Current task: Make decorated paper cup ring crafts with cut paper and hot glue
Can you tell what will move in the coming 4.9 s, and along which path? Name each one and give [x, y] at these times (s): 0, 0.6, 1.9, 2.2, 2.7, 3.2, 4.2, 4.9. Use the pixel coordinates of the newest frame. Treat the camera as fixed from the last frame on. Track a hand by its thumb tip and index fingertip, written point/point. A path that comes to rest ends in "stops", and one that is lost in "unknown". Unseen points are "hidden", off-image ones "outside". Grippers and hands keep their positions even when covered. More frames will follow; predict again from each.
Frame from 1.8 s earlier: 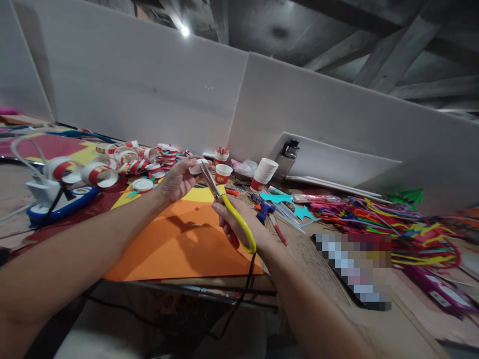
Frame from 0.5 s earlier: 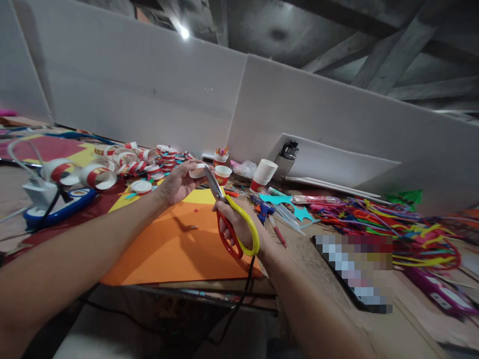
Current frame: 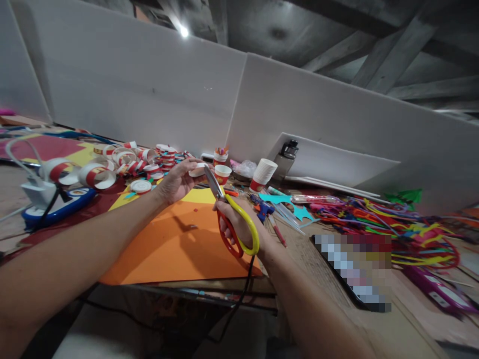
scissors with yellow and red handles: [225, 204] [225, 205] [228, 198] [228, 197] [226, 197] [227, 197] [227, 197] [239, 191]
cut white paper cup base: [196, 171] [197, 170] [196, 174] [195, 175] [196, 175] [196, 174] [196, 175] [219, 181]
left hand: [197, 165]/[202, 164] [198, 164]/[203, 164] [191, 154]/[201, 172] [200, 158]/[202, 173] [201, 160]/[202, 175] [202, 159]/[201, 174] [203, 159]/[201, 173] [215, 175]/[218, 175]
right hand: [218, 204]/[215, 212] [218, 205]/[219, 215] [230, 205]/[226, 190] [231, 204]/[226, 192] [230, 205]/[226, 197] [231, 205]/[226, 193] [230, 206]/[228, 200] [223, 195]/[229, 188]

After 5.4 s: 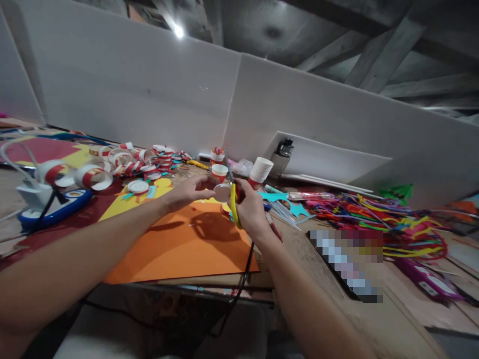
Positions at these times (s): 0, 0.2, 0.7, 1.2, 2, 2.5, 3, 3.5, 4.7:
scissors with yellow and red handles: [233, 192] [227, 191] [233, 192] [227, 195] [228, 195] [228, 195] stops
cut white paper cup base: [222, 192] [216, 195] [202, 171] [196, 164] [196, 166] [195, 166] stops
left hand: [218, 194]/[222, 185] [219, 196]/[218, 192] [208, 175]/[199, 168] [200, 168]/[195, 162] [200, 170]/[196, 161] [199, 167]/[194, 163] [198, 170]/[190, 158] stops
right hand: [229, 199]/[229, 181] [224, 199]/[223, 182] [226, 191]/[223, 194] [227, 204]/[223, 192] [228, 203]/[227, 190] [228, 204]/[227, 190] [220, 205]/[215, 205] [225, 205]/[220, 196] [226, 206]/[223, 194]

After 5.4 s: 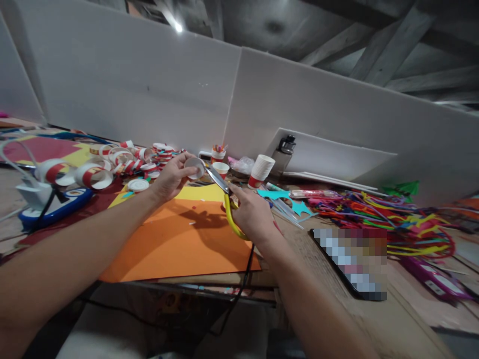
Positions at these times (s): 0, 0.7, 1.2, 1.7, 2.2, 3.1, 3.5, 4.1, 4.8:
scissors with yellow and red handles: [227, 195] [226, 196] [225, 196] [232, 190] [231, 185] [199, 219] [206, 224] stops
cut white paper cup base: [195, 169] [195, 170] [195, 171] [196, 175] [209, 195] [198, 169] [217, 186] [244, 183] [238, 189]
yellow disc craft with teal strips: hidden hidden hidden hidden [230, 205] [230, 205] [230, 205] [230, 205] [230, 193]
left hand: [200, 170]/[196, 161] [202, 171]/[198, 164] [202, 171]/[200, 165] [203, 173]/[199, 169] [221, 196]/[217, 194] [202, 167]/[200, 165] [218, 185]/[218, 178] [227, 192]/[218, 198] [221, 193]/[220, 193]
right hand: [228, 202]/[227, 188] [230, 202]/[227, 188] [228, 202]/[226, 195] [228, 197]/[227, 186] [222, 195]/[226, 179] [204, 225]/[203, 225] [220, 196]/[228, 173] [237, 185]/[244, 180] [235, 193]/[239, 185]

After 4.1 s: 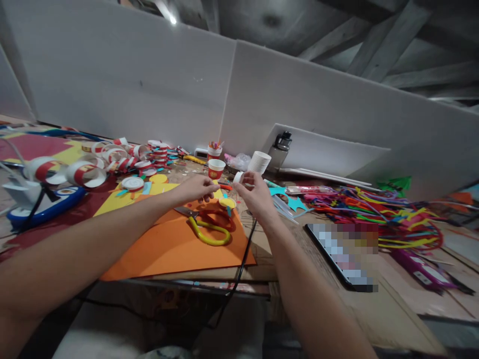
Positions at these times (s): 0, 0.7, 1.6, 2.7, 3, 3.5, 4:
cut white paper cup base: [239, 179] [234, 186] [226, 181] [222, 185] [215, 172] [216, 177] [221, 184]
yellow disc craft with teal strips: [228, 202] [224, 189] [216, 179] [215, 179] [217, 181] [219, 183] [217, 178]
left hand: [224, 189]/[214, 195] [218, 190]/[216, 190] [219, 188]/[224, 171] [217, 193]/[224, 172] [209, 170]/[214, 170] [209, 174]/[217, 170] [218, 191]/[224, 174]
right hand: [233, 182]/[240, 177] [231, 190]/[236, 182] [222, 191]/[228, 173] [217, 191]/[223, 175] [228, 180]/[236, 166] [225, 182]/[229, 173] [218, 193]/[224, 176]

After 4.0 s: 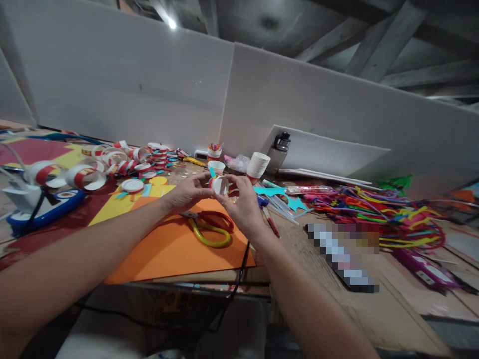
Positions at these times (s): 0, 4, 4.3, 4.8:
cut white paper cup base: [220, 185] [218, 205] stops
yellow disc craft with teal strips: [213, 181] [208, 180] [207, 179] [205, 174]
blue hot glue gun: [263, 201] [244, 177] stops
left hand: [216, 192]/[222, 176] [202, 170]/[207, 178] [202, 169]/[207, 177] [199, 168]/[206, 171]
right hand: [216, 194]/[222, 178] [239, 186]/[237, 183] stops

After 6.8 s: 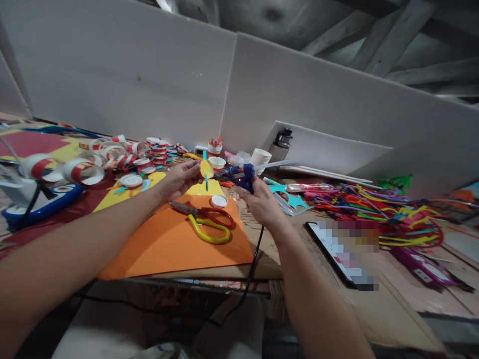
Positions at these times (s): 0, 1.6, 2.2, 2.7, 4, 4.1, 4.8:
left hand: [201, 165]/[206, 166] [205, 171]/[214, 172] [203, 165]/[216, 168] [195, 160]/[211, 163] [195, 161]/[209, 168] stops
right hand: [237, 186]/[235, 178] [230, 183]/[231, 184] [230, 184]/[231, 186] [229, 187]/[233, 190] [232, 185]/[237, 189] [235, 183]/[239, 189] [235, 181]/[237, 184]

